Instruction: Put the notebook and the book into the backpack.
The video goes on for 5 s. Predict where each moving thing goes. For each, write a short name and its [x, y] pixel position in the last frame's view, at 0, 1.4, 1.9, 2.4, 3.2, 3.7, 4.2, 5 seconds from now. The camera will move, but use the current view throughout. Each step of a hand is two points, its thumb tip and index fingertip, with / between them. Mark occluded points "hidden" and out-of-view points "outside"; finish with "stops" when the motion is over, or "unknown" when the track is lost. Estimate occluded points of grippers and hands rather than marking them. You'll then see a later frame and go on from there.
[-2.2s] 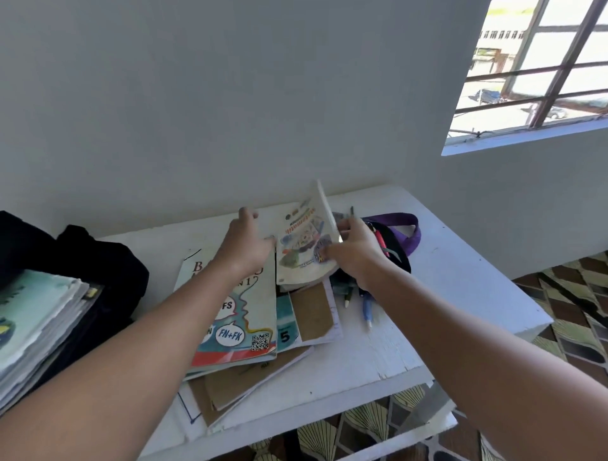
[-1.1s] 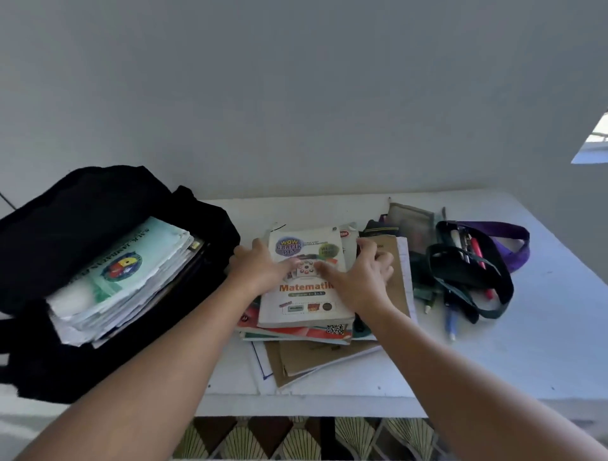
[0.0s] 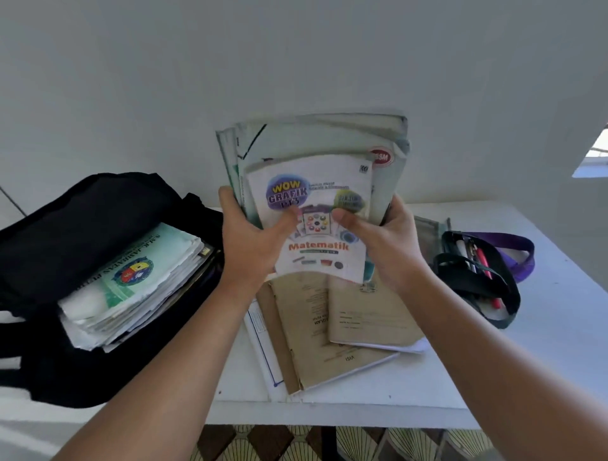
small white Matematik book: [313, 217] [268, 254] [223, 218] [175, 265] [100, 255] [111, 254] [104, 247] [100, 261]
teal Bahasa Melayu textbook stack: [313, 147] [302, 192] [270, 203] [218, 239] [150, 222] [161, 229] [157, 229] [149, 234]
black backpack: [100, 252] [100, 252] [100, 252] [86, 277] [90, 281] [96, 281] [89, 280] [119, 264]
left hand: [292, 215]/[260, 199] [239, 221]/[237, 189] [143, 179]/[112, 167] [91, 246]/[80, 224] [26, 215]/[39, 200] [37, 198]/[37, 190] [52, 214]/[50, 207] [309, 255]/[298, 250]
right hand: [337, 222]/[350, 202] [325, 254]/[321, 237] [262, 234]/[268, 236] [213, 263]/[227, 264] [143, 233]/[150, 247] [159, 248]/[166, 251] [127, 237]/[140, 258] [326, 244]/[331, 254]

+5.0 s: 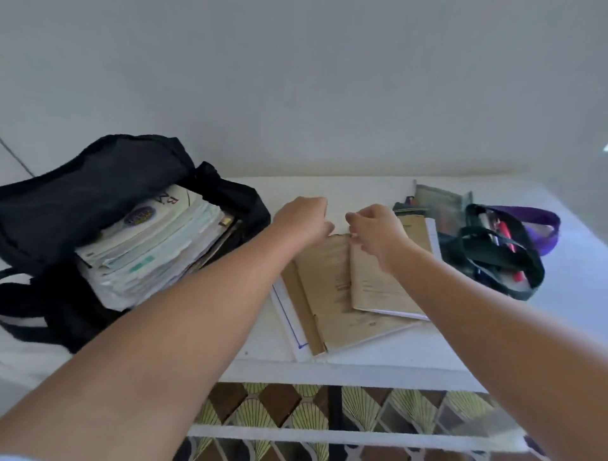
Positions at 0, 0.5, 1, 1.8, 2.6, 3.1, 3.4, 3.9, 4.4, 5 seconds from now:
brown notebook with green logo: [385, 280] [390, 264] [365, 268] [366, 268] [378, 313] [379, 315] [379, 312] [373, 260] [375, 296] [366, 299]
brown notebook with round emblem: [328, 290] [328, 290] [320, 303] [325, 278] [376, 260] [394, 259] [400, 243] [402, 207] [393, 249] [419, 258]
white Buku Latihan notebook: [290, 323] [290, 323] [290, 323] [290, 323] [290, 323] [290, 323] [290, 323] [290, 323] [290, 323] [317, 302]
left hand: [331, 225]/[319, 220] [343, 254]/[330, 249] [305, 251]/[294, 241] [316, 249]/[315, 244] [312, 286]/[347, 278] [348, 270]/[326, 248] [356, 223]/[341, 227] [365, 219]/[342, 207] [332, 243]/[310, 234] [310, 282]/[291, 267]
right hand: [349, 214]/[354, 224] [407, 256]/[437, 230] [400, 251]/[389, 247] [390, 257]/[385, 246] [387, 226]/[378, 246] [375, 256]/[379, 247] [374, 243]/[378, 220] [370, 234]/[376, 219] [384, 240]/[413, 221] [338, 260]/[344, 244]

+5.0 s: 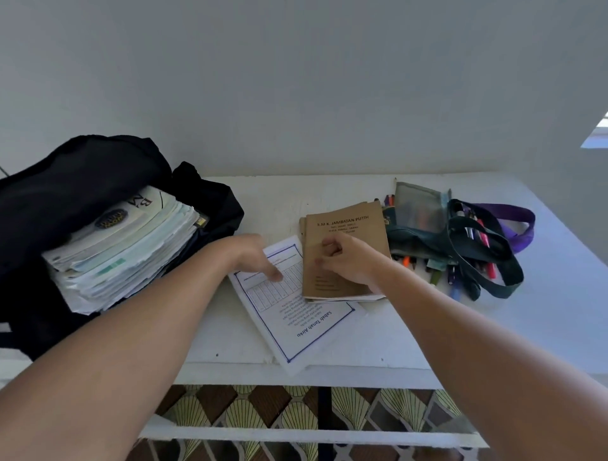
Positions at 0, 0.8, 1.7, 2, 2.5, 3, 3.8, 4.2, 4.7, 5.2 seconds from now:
brown notebook with round emblem: [342, 247] [342, 247] [344, 302] [253, 150] [381, 146] [361, 166] [170, 267] [76, 277] [18, 224] hidden
white Buku Latihan notebook: [290, 302] [365, 233] [338, 248] [323, 194] [331, 192] [295, 212] [181, 207] [155, 224] [110, 200] [108, 213]
black backpack: [100, 228] [100, 228] [100, 228] [100, 228] [100, 228] [100, 228] [100, 228] [115, 247] [112, 243] [126, 248]
left hand: [285, 282]/[268, 267] [338, 244]/[361, 233] [322, 246]/[315, 239] [298, 202]/[284, 173] [304, 211]/[269, 223] [268, 203]/[260, 194] [64, 182]/[72, 185] [61, 200]/[54, 189] [13, 151]/[21, 145] [50, 182]/[53, 172]
right hand: [313, 259]/[321, 243] [362, 202]/[349, 227] [338, 252]/[362, 234] [326, 210]/[336, 189] [335, 195]/[341, 191] [352, 201]/[344, 210] [202, 206]/[206, 208] [170, 223]/[183, 222] [114, 174]/[134, 189] [101, 191]/[123, 188]

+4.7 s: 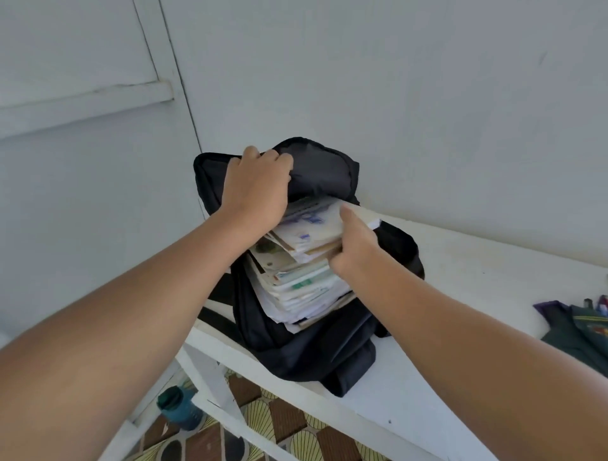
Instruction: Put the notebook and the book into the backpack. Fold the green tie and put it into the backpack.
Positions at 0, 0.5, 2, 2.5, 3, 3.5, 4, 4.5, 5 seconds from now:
white Buku Latihan notebook: [312, 222] [302, 231] hidden hidden hidden hidden hidden hidden hidden
black backpack: [304, 261] [312, 269] [323, 263] [330, 247] [344, 246] stops
dark green tie: [579, 333] [579, 333] [579, 333] [579, 333] [579, 333] [579, 333] [564, 349] [559, 334] [527, 272]
left hand: [278, 172]/[282, 168] [294, 203]/[293, 193] [222, 260]/[231, 235] [261, 271]/[261, 273] [341, 295]/[336, 298] [545, 325]/[524, 315] outside/[574, 364] outside/[568, 343] [546, 264]/[566, 260]
right hand: [332, 204]/[335, 218] [312, 214]/[322, 214] [273, 334]/[283, 287] [347, 320]/[345, 278] [427, 306]/[419, 261] [578, 325]/[578, 295] outside outside outside

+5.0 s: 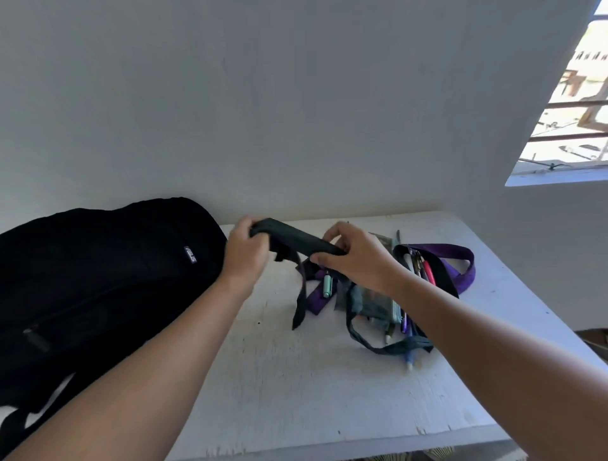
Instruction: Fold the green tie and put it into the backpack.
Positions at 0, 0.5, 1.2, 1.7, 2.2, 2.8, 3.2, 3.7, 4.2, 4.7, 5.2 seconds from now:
dark green tie: [296, 240] [305, 228] [308, 213] [274, 228] [293, 208] [307, 209] [312, 213] [318, 200] [329, 193] [333, 194] [331, 246]
left hand: [261, 237]/[272, 229] [321, 245]/[311, 202] [314, 225]/[326, 207] [265, 202]/[270, 200] [287, 211]/[283, 225] [301, 211]/[312, 201] [311, 205]/[325, 202] [324, 205]/[322, 196] [269, 234]/[265, 243] [261, 193]/[250, 178] [262, 240]/[263, 237]
right hand: [313, 256]/[325, 244] [320, 223]/[312, 218] [309, 204]/[307, 189] [284, 206]/[288, 224] [305, 187]/[316, 191] [305, 202]/[305, 212] [308, 178]/[301, 181] [316, 164]/[306, 169] [401, 166]/[398, 162] [424, 211]/[425, 207] [434, 230]/[433, 225]

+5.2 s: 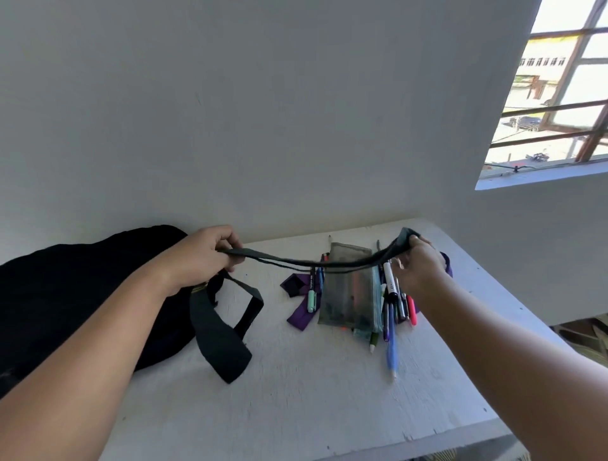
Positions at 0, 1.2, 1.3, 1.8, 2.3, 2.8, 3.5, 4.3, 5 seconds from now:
dark green tie: [299, 264] [264, 231] [261, 228] [262, 246] [271, 250] [271, 218] [272, 229] [277, 237] [281, 241]
left hand: [241, 262]/[242, 259] [235, 247]/[241, 228] [224, 248]/[234, 231] [238, 302]/[245, 269] [268, 225]/[273, 211] [254, 225]/[260, 216] [261, 184]/[267, 181] [268, 198]/[284, 193] [279, 184]/[294, 192]
right hand: [407, 239]/[406, 234] [304, 222]/[294, 215] [306, 216]/[298, 203] [289, 216]/[278, 199] [276, 210]/[274, 181] [272, 186]/[268, 197] [266, 187]/[256, 202] [275, 190]/[265, 195] [272, 184]/[277, 190]

